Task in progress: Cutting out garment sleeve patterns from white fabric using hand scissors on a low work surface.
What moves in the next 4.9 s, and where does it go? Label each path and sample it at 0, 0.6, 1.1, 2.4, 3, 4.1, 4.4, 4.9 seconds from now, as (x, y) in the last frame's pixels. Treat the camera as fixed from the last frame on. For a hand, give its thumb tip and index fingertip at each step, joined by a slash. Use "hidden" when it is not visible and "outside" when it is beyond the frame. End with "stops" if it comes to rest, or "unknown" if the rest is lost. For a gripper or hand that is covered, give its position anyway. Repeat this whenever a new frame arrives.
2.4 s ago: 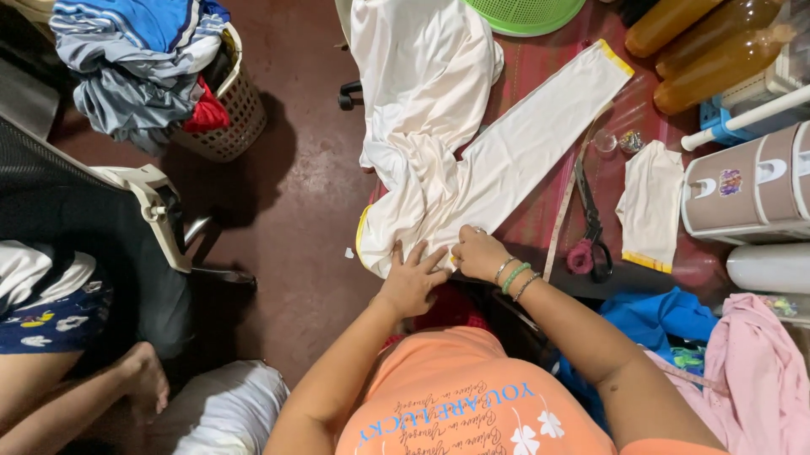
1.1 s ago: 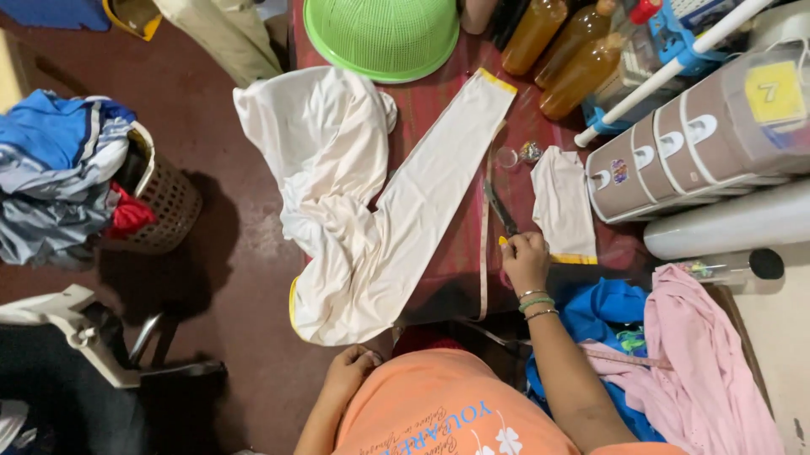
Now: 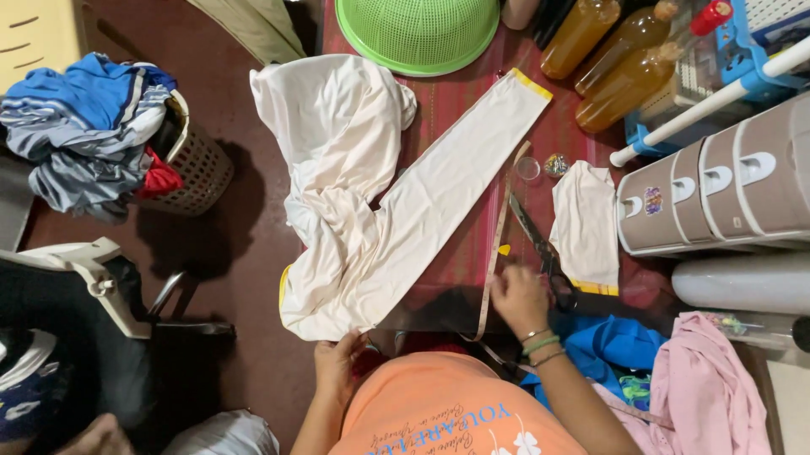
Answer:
white long-sleeved shirt with yellow trim: (361, 209) (354, 206) (354, 206) (354, 206) (354, 206) (343, 200) (346, 201) (359, 201)
measuring tape: (494, 253) (472, 261) (451, 369) hidden outside hidden hidden hidden
left hand: (358, 329)/(352, 324) (384, 353)/(384, 356) outside/(336, 412) unknown
right hand: (492, 279)/(507, 284) (477, 311)/(475, 300) (457, 414)/(446, 389) unknown

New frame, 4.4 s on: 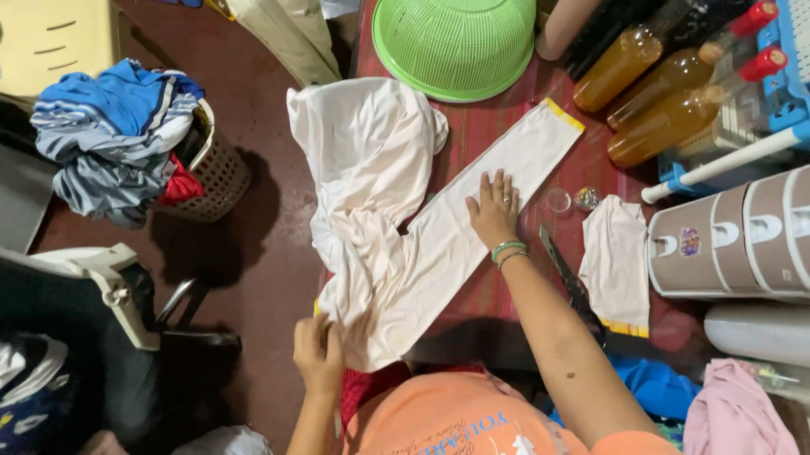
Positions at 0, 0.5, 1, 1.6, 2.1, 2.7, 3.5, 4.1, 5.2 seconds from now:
white long-sleeved shirt with yellow trim: (380, 227) (391, 227) (400, 208) (396, 208) (395, 208) (393, 210) stops
red and black thread snips: hidden (537, 98) (537, 98) (519, 105) (501, 111) (495, 191) stops
left hand: (327, 330)/(329, 319) (420, 273)/(422, 249) (435, 256)/(416, 216) (450, 288)/(433, 230) (450, 292)/(436, 229) (396, 331)/(386, 341) (388, 330)/(376, 303) (400, 357)/(386, 327) (391, 364)/(383, 349)
right hand: (468, 197)/(484, 172) (498, 149)/(511, 129) (520, 126)/(535, 109) (535, 106)/(537, 97) (500, 119)/(500, 111) (418, 287)/(420, 255) (417, 312)/(413, 278) (421, 328)/(431, 317) (435, 304)/(440, 306)

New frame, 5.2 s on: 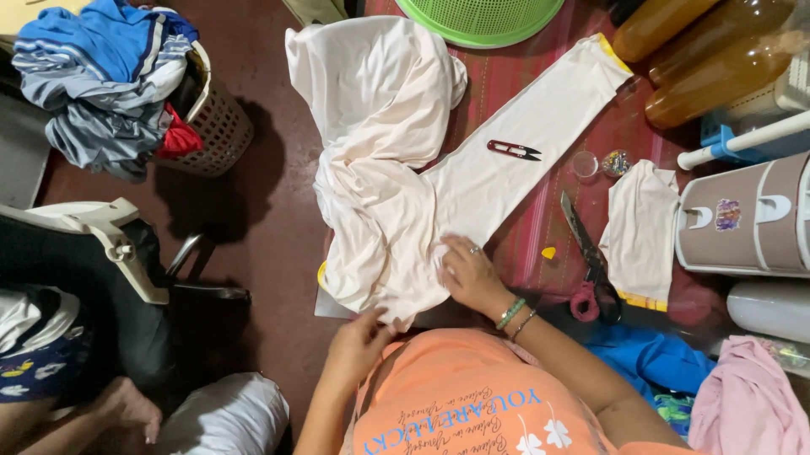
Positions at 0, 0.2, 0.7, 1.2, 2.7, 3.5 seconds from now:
left hand: (395, 326)/(388, 310) (350, 263)/(337, 252) (301, 265)/(296, 268) (425, 200)/(437, 183) (373, 245)/(374, 247) (398, 243)/(403, 249)
right hand: (443, 267)/(448, 269) (443, 217)/(439, 200) (430, 206)/(428, 175) (431, 206)/(429, 174) (440, 194)/(442, 192) (446, 188)/(443, 174)

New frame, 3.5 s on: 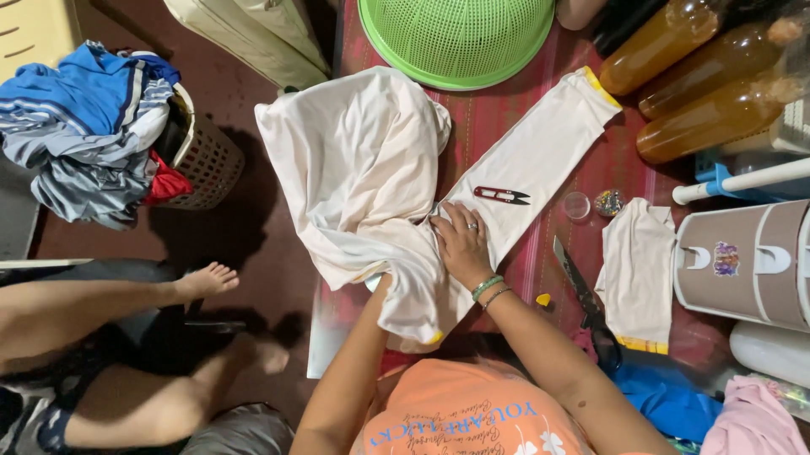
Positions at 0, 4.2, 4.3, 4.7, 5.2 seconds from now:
right hand: (435, 233)/(431, 219) (560, 99)/(567, 81) (549, 107)/(559, 77) (450, 234)/(450, 202) (440, 268)/(456, 235)

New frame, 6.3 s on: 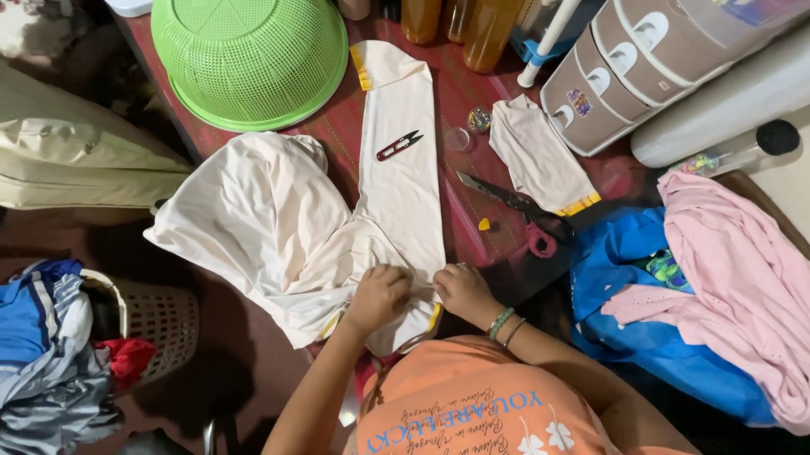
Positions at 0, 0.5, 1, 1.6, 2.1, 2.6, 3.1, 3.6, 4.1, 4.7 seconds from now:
large scissors with pink and black handles: (523, 209) (523, 209) (523, 209) (523, 209) (520, 208) (529, 210) (516, 255) (508, 201) stops
left hand: (412, 297)/(409, 286) (423, 311)/(428, 300) (422, 314)/(423, 299) (450, 252)/(457, 217) (462, 286)/(458, 275) (452, 316)/(459, 285) (448, 311)/(451, 302) (447, 299)/(450, 294) (432, 291)/(435, 295) (440, 300)/(442, 300)
right hand: (435, 286)/(436, 283) (424, 269)/(426, 264) (432, 265)/(428, 254) (438, 303)/(431, 293) (542, 243)/(545, 224) (556, 241)/(554, 232) (540, 284)/(538, 279) (520, 240)/(527, 228) (441, 297)/(436, 285) (448, 295)/(454, 297)

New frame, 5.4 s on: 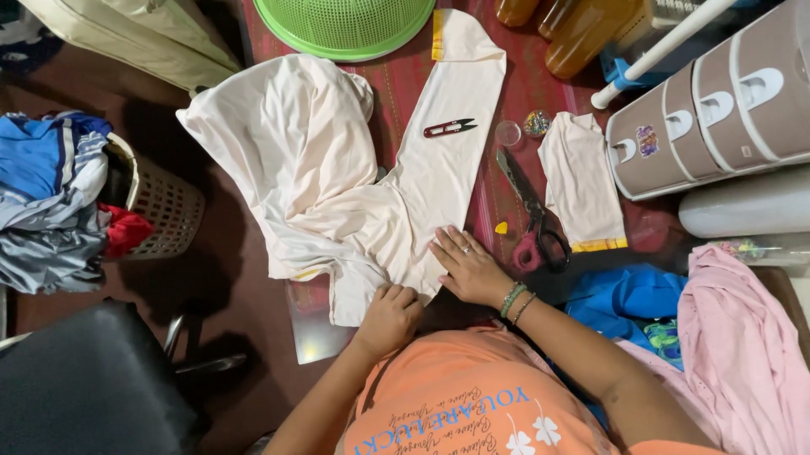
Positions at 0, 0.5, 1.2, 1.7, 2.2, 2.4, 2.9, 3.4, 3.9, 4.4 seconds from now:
white long-sleeved shirt with yellow trim: (361, 187) (357, 191) (361, 186) (358, 191) (358, 207) (363, 206) (353, 194) (352, 181) (359, 181) (362, 188)
left hand: (423, 307)/(417, 309) (408, 235)/(399, 205) (421, 211)/(397, 175) (430, 231)/(421, 198) (458, 275)/(455, 237) (458, 278)/(453, 242) (443, 246)/(432, 205) (441, 252)/(430, 200) (435, 276)/(410, 209) (419, 293)/(404, 226)
right hand: (436, 278)/(429, 245) (429, 290)/(414, 266) (428, 208)/(430, 171) (422, 285)/(415, 255) (454, 234)/(446, 217) (424, 210)/(413, 193) (404, 181)/(392, 155) (408, 162)/(398, 134) (420, 229)/(415, 191) (431, 269)/(413, 241)

